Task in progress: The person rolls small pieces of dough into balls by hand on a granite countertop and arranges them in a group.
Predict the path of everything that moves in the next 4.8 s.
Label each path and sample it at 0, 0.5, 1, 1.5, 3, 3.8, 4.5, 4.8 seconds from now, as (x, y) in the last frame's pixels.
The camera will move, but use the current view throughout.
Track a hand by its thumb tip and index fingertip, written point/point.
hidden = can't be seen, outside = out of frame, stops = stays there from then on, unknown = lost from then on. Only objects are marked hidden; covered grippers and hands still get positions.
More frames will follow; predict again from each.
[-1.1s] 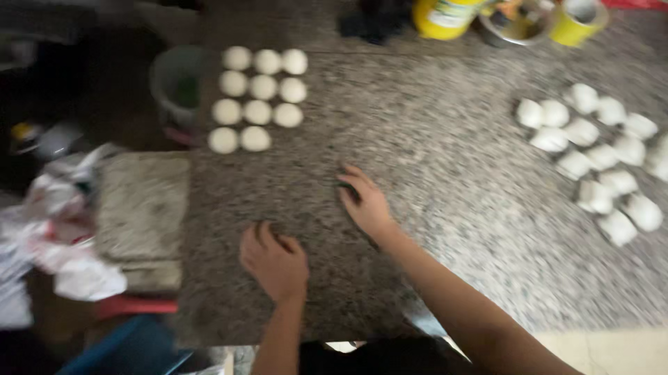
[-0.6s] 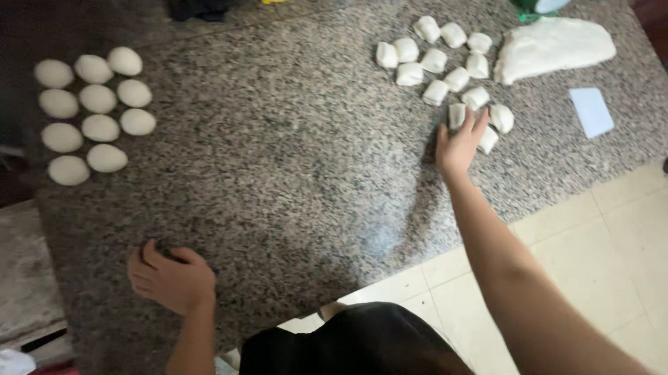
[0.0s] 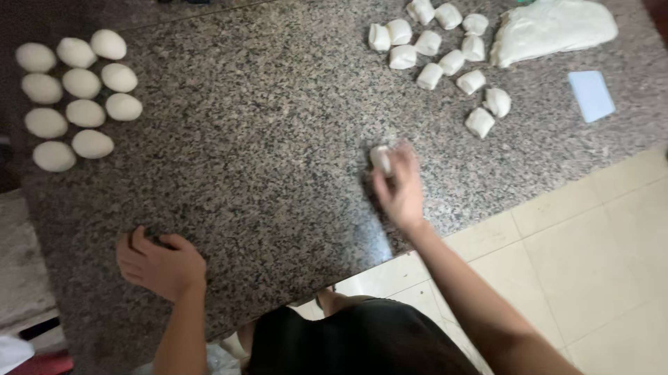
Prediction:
small white dough piece: (382, 159) (364, 180) (348, 198) (334, 187) (188, 141) (152, 140) stops
small white dough piece: (480, 122) (480, 122) (480, 122) (480, 122) (480, 122) (480, 122) (480, 122) (498, 136)
left hand: (162, 237)/(142, 232) (159, 234)/(139, 229) (158, 234)/(137, 230) (157, 235)/(136, 230) (159, 236)/(137, 229) (174, 233)/(157, 229) (257, 235)/(221, 229) (273, 239)/(226, 230)
right hand: (372, 173)/(382, 150) (364, 206)/(359, 183) (344, 196)/(346, 173) (328, 189)/(325, 173) (188, 160)/(199, 128) (304, 221)/(303, 209) (477, 159)/(490, 145) (499, 144)/(503, 124)

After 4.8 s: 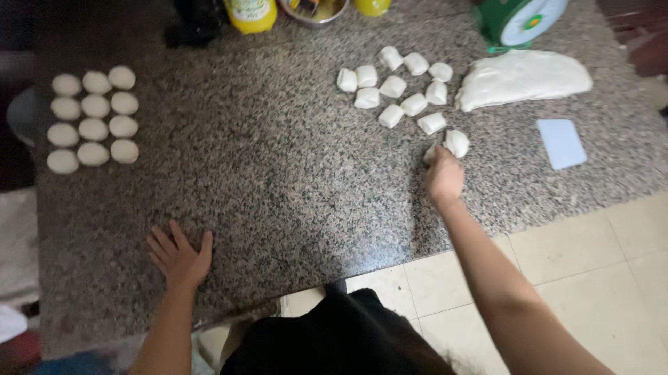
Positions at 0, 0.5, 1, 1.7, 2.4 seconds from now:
small white dough piece: (433, 155) (328, 166) (318, 165) (305, 162) (262, 197)
left hand: (210, 233)/(171, 222) (205, 221)/(166, 210) (200, 219)/(164, 209) (201, 223)/(165, 212) (201, 226)/(164, 216)
right hand: (431, 161)/(435, 143) (320, 184)/(323, 155) (319, 207)/(306, 196) (290, 162)/(289, 146) (246, 201)/(241, 180)

